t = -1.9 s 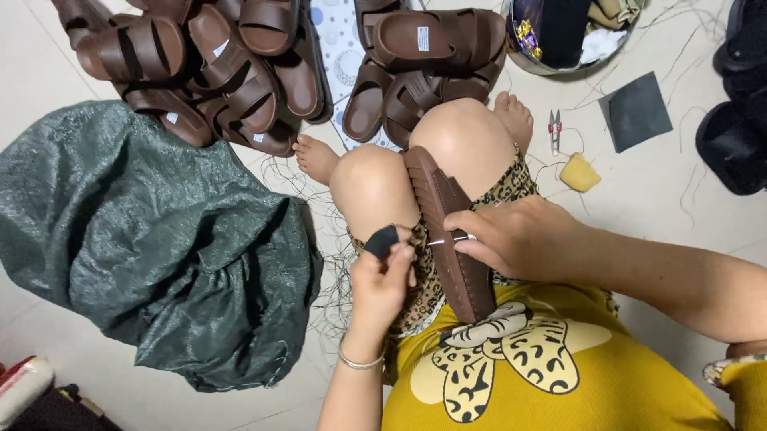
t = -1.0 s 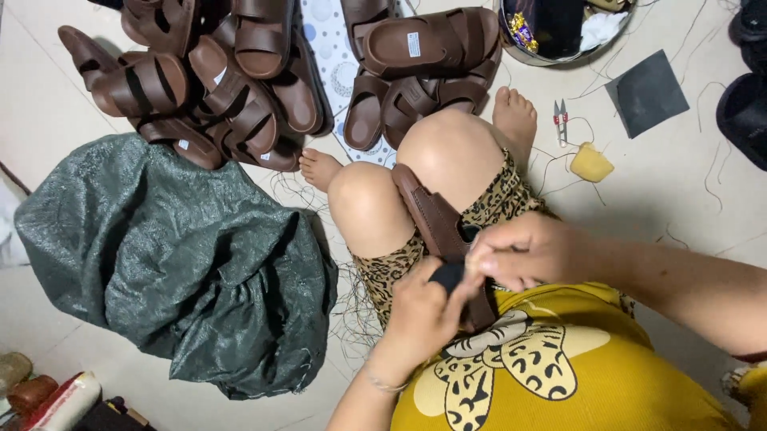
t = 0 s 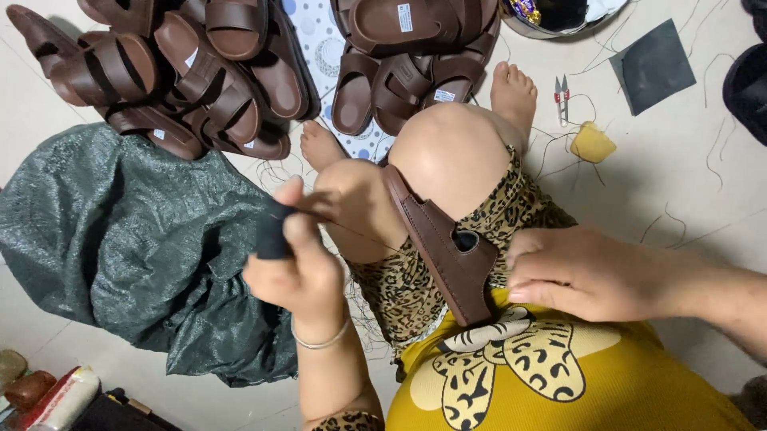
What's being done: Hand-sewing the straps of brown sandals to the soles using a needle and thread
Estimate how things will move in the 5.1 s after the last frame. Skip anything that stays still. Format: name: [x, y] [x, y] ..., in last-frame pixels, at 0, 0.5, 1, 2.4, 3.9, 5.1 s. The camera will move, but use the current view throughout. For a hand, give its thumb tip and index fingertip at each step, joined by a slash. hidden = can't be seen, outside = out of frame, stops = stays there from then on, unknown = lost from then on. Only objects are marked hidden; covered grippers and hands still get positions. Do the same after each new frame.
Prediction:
sewing awl with hooked needle: [508, 284] [521, 270] [586, 135] [465, 243] [498, 230] [542, 244]
dark sewing thread: [367, 237] [369, 247] [455, 253] [413, 252] [454, 238] [459, 252]
left hand: [304, 210]/[303, 191] [246, 192]/[274, 178] [240, 221]/[228, 226] [399, 279]/[408, 264] [457, 267]/[441, 267] [372, 284]/[374, 244]
right hand: [522, 295]/[532, 296] [521, 306]/[514, 305] [557, 167]/[542, 126] [467, 249]/[452, 222] [470, 248]/[471, 233] [528, 263]/[505, 221]

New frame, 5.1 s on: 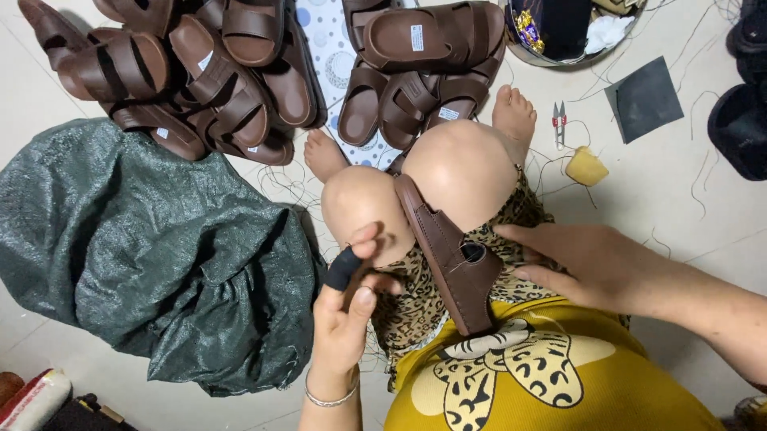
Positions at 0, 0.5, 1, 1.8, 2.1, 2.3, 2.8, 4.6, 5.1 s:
brown sandal: [453, 257] [453, 257] [453, 257] [443, 253] [436, 247] [444, 252] stops
sewing awl with hooked needle: [537, 259] [542, 291] [518, 224] [490, 245] [466, 249] [452, 251] [477, 251] [496, 218] [501, 209]
dark sewing thread: [459, 262] [465, 268] [380, 243] [441, 257] hidden hidden hidden [453, 211] [454, 221]
left hand: [376, 289]/[379, 251] [406, 300]/[429, 272] [270, 167]/[293, 158] [439, 286]/[402, 209] [445, 277]/[391, 203] [425, 267]/[396, 237] [409, 268]/[408, 250] unknown
right hand: [523, 276]/[502, 235] [525, 305]/[536, 311] [486, 251]/[498, 272] [511, 274]/[456, 254] [484, 273]/[441, 242] [466, 262]/[452, 237] [555, 259]/[492, 227] [465, 230]/[455, 224] [469, 224]/[460, 205]

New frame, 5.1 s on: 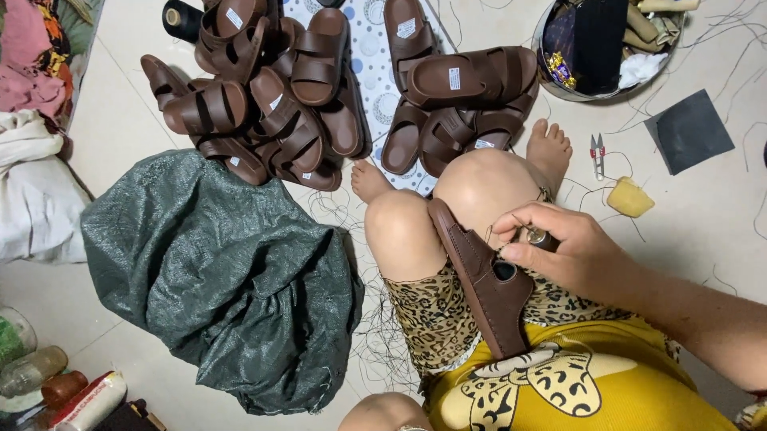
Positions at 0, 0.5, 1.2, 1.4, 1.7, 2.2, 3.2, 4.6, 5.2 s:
sewing awl with hooked needle: [535, 236] [543, 290] [534, 279] [532, 276] [529, 271] [522, 247] [534, 264] [527, 256] [526, 255]
dark sewing thread: [489, 245] [495, 238] [502, 228] [503, 223] [483, 271] [471, 260] hidden [406, 272] [455, 265]
right hand: [502, 248]/[494, 232] [520, 321]/[525, 333] [759, 48]/[755, 59] [609, 158]/[595, 145] [532, 288]/[516, 254] [494, 249]/[499, 274] [559, 294]/[498, 261] [534, 272]/[492, 265] [507, 270]/[504, 264]

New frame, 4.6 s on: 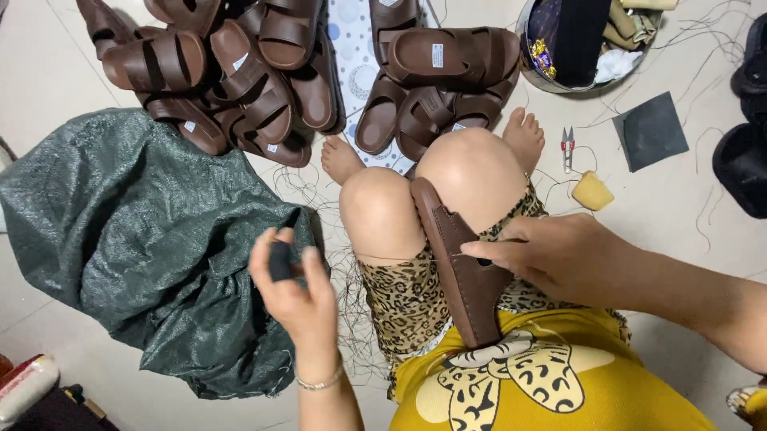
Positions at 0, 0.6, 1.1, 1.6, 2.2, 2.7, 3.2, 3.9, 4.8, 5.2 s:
sewing awl with hooked needle: [508, 243] [506, 242] [504, 241] [571, 253] [491, 253] outside hidden hidden [439, 248] [467, 247]
dark sewing thread: [383, 257] [435, 251] [478, 245] [405, 251] [464, 255] [481, 234] [475, 258] [487, 213] [450, 239] [434, 250]
left hand: [308, 251]/[273, 231] [454, 280]/[433, 301] [443, 269]/[443, 253] [350, 259]/[343, 247] [374, 263]/[370, 246] [284, 273]/[274, 247] [448, 275]/[417, 232] [325, 268]/[307, 245] [461, 276]/[419, 208] [431, 261]/[432, 239]
right hand: [514, 259]/[474, 252] [486, 256]/[483, 250] [564, 257]/[501, 239] [554, 281]/[576, 288] [507, 253]/[490, 233] [752, 51]/[748, 36] [519, 280]/[518, 275] [556, 216]/[518, 197] [476, 253]/[460, 238] [500, 270]/[466, 247]

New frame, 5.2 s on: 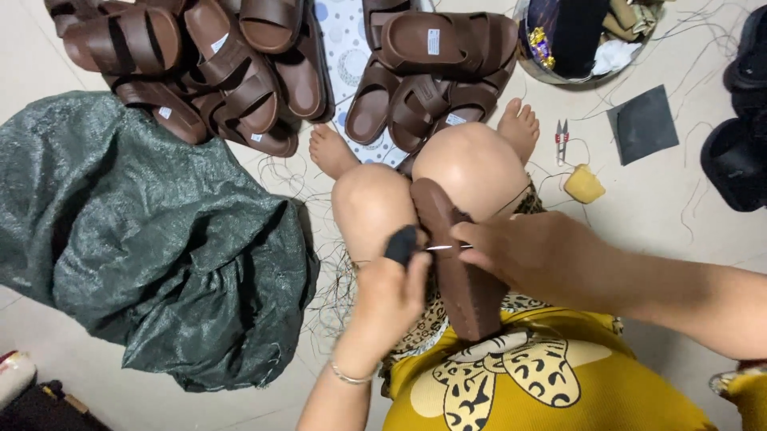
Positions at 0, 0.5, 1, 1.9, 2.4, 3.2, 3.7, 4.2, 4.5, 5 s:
sewing awl with hooked needle: [460, 247] [491, 245] [479, 240] [537, 249] [524, 249] [501, 248] [486, 248] [597, 133] [509, 231] [497, 239]
dark sewing thread: [427, 249] [497, 217] [377, 263] [472, 244] [398, 248] [480, 211] [477, 225] [473, 241] [503, 208] [463, 227]
left hand: [423, 259]/[424, 237] [420, 265]/[409, 235] [437, 265]/[426, 232] [365, 263]/[353, 241] [339, 261]/[321, 235] [344, 266]/[337, 256] [448, 268]/[419, 261] [360, 295]/[359, 315] [429, 277]/[399, 218] [452, 278]/[422, 196]
right hand: [493, 270]/[460, 246] [509, 255]/[470, 239] [494, 267]/[470, 240] [511, 270]/[500, 269] [496, 271]/[505, 277] [630, 105]/[629, 91] [490, 280]/[491, 286] [574, 140]/[567, 105] [514, 264]/[465, 239] [513, 274]/[465, 237]

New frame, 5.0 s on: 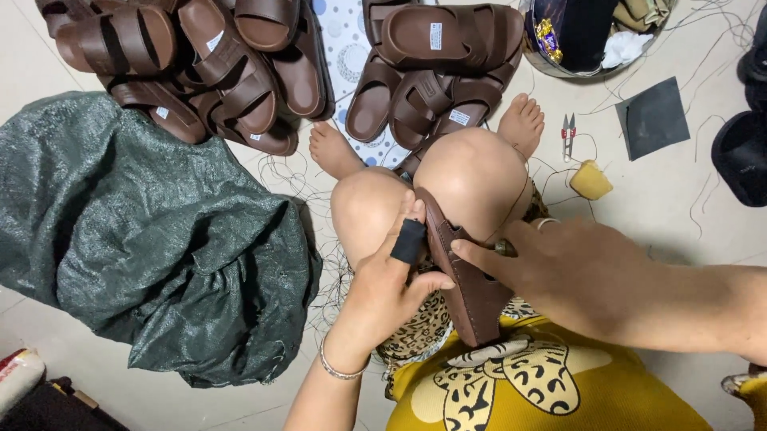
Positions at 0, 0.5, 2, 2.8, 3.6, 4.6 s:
sewing awl with hooked needle: [501, 247] [472, 246] hidden hidden hidden [515, 234]
dark sewing thread: [466, 238] [423, 260] [489, 217] [464, 254] [470, 259] hidden
left hand: [453, 287]/[423, 204] [411, 319]/[420, 296] [384, 273]/[376, 248] [462, 296]/[423, 310] [458, 298]/[429, 323] [447, 286]/[428, 205]
right hand: [516, 283]/[467, 244] [473, 262]/[463, 231] [593, 134]/[608, 98] [503, 292]/[506, 276] [523, 250]/[535, 273] [522, 267]/[470, 246]

